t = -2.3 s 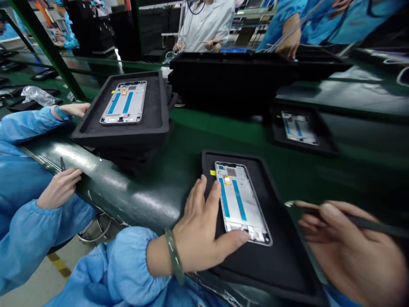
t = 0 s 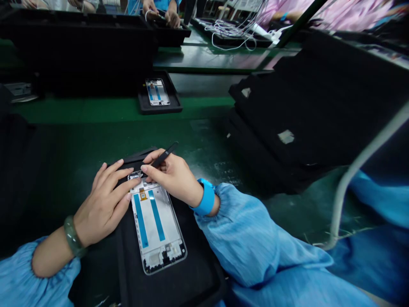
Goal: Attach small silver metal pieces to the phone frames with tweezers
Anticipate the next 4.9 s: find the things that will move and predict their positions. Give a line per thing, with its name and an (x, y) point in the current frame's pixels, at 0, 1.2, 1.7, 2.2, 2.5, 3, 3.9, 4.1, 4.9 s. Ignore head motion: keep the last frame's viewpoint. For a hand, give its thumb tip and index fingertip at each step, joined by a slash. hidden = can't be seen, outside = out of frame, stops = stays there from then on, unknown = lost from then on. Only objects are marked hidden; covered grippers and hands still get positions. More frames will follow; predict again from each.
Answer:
black tweezers: (161, 159) (163, 153) (158, 157) (153, 163) (155, 157) (152, 159) (150, 163) (174, 145) (216, 92)
black tray with phone frame: (164, 233) (164, 233) (164, 233) (164, 233) (164, 233) (164, 233) (164, 233) (164, 233) (177, 91)
black tray with phone frame: (158, 93) (158, 93) (158, 93) (158, 93) (158, 93) (158, 93) (158, 93) (158, 93) (117, 100)
left hand: (126, 194)/(140, 180) (134, 196)/(141, 178) (132, 195)/(141, 177) (131, 194)/(141, 177) (131, 195)/(142, 176) (130, 195)/(141, 177) (133, 195)/(141, 177) (135, 196)/(141, 178) (117, 120)/(113, 112)
right hand: (143, 167)/(145, 164) (143, 163)/(148, 157) (142, 165)/(144, 162) (142, 168)/(140, 165) (140, 166)/(142, 162) (138, 167)/(140, 164) (139, 168)/(138, 167) (155, 150)/(151, 149) (213, 100)/(214, 104)

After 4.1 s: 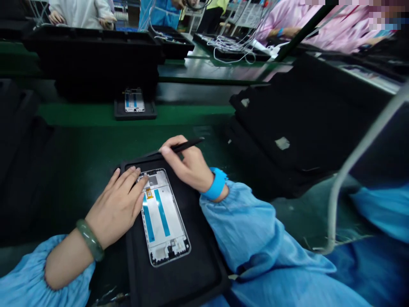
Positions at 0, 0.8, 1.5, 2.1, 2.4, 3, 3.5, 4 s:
black tweezers: (181, 147) (218, 101) (259, 148) (287, 219) (278, 217) (285, 199) (261, 174) (280, 178)
black tray with phone frame: (169, 229) (182, 99) (191, 108) stops
black tray with phone frame: (135, 101) (127, 105) (131, 135) (175, 230) (176, 235) stops
small silver metal piece: hidden hidden hidden (246, 221) (243, 220) (231, 207) (213, 189) (234, 171)
left hand: (142, 194)/(148, 177) (126, 124)/(122, 116) (129, 176)/(125, 170) outside/(209, 275) (254, 269)/(247, 230) (242, 219)/(232, 215) (187, 190)/(185, 182) (194, 177)/(198, 179)
right hand: (163, 151)/(159, 150) (215, 108)/(216, 112) (234, 147)/(233, 150) (261, 213)/(268, 214) (254, 212)/(260, 212) (267, 193)/(260, 189) (232, 168)/(231, 168) (252, 166)/(249, 167)

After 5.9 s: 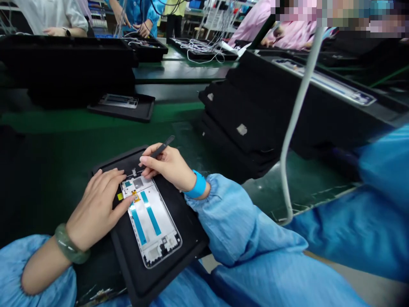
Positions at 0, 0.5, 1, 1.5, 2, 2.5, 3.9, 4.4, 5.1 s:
black tweezers: (158, 151) (147, 157) (148, 159) (147, 160) (150, 156) (144, 165) (140, 164) (137, 162) (139, 165)
small silver metal piece: (134, 172) (130, 179) (131, 179) (130, 179) hidden hidden hidden hidden hidden
left hand: (133, 198)/(128, 177) (130, 201)/(126, 186) (130, 202)/(126, 189) (129, 200)/(133, 186) (131, 195)/(134, 184) (131, 197)/(133, 182) (135, 206)/(133, 182) stops
right hand: (138, 157)/(145, 156) (130, 167)/(136, 164) (130, 169)/(136, 165) (129, 171)/(135, 167) (131, 165)/(136, 159) (133, 171)/(130, 164) (128, 172)/(126, 166) (128, 171)/(126, 167) (129, 171)/(128, 170)

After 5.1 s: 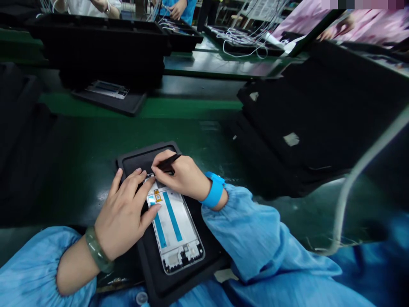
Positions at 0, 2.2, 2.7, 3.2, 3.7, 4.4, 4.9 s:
black tweezers: (166, 163) hidden (164, 107) (272, 140) (288, 216) (282, 196) (221, 176)
black tray with phone frame: (174, 223) hidden (129, 87) stops
small silver metal piece: hidden hidden hidden (248, 217) (252, 220) (238, 205) (175, 186)
left hand: (158, 204)/(155, 179) (149, 199)/(150, 176) (146, 199)/(149, 177) (145, 203)/(150, 181) (230, 252)/(238, 224) (228, 209)/(220, 198) (167, 190)/(159, 193)

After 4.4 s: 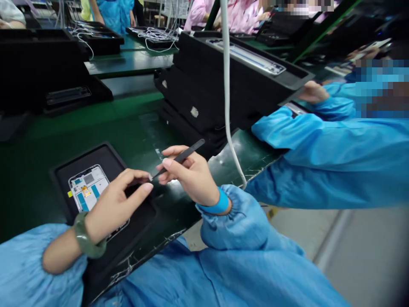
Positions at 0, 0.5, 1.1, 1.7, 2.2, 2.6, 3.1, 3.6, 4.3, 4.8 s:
black tweezers: (179, 159) (118, 161) (110, 143) (97, 151) (96, 163) (96, 163) (98, 164) (106, 154) (96, 158) (96, 160)
black tray with phone frame: (99, 203) (99, 203) (99, 201) (106, 211) stops
small silver metal piece: (151, 178) (84, 185) (76, 172) (67, 172) (76, 180) (77, 182) (79, 182) hidden hidden hidden
left hand: (152, 185)/(152, 178) (93, 191)/(93, 196) (95, 197)/(90, 187) (96, 210)/(86, 189) (90, 210)/(86, 197) (90, 210)/(86, 195) (90, 210)/(87, 191) (91, 209)/(91, 189) stops
right hand: (164, 160)/(164, 153) (89, 180)/(88, 164) (91, 156)/(97, 150) (82, 159)/(90, 156) (80, 169)/(93, 165) (79, 174)/(91, 170) (81, 176)/(91, 170) (84, 166)/(91, 161) (81, 171)/(86, 164) (82, 174)/(84, 167)

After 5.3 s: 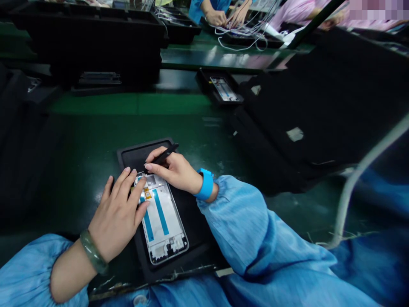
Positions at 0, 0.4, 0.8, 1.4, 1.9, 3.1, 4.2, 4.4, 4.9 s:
black tweezers: (162, 157) (161, 159) (162, 162) (162, 165) (162, 169) (162, 157) (162, 149) (160, 155) (157, 156)
right hand: (147, 166)/(147, 161) (146, 167)/(147, 164) (147, 170)/(147, 167) (148, 171)/(145, 169) (147, 173)/(145, 174) (146, 168)/(146, 160) (146, 162)/(147, 155) (147, 166)/(147, 159) (143, 166)/(144, 162)

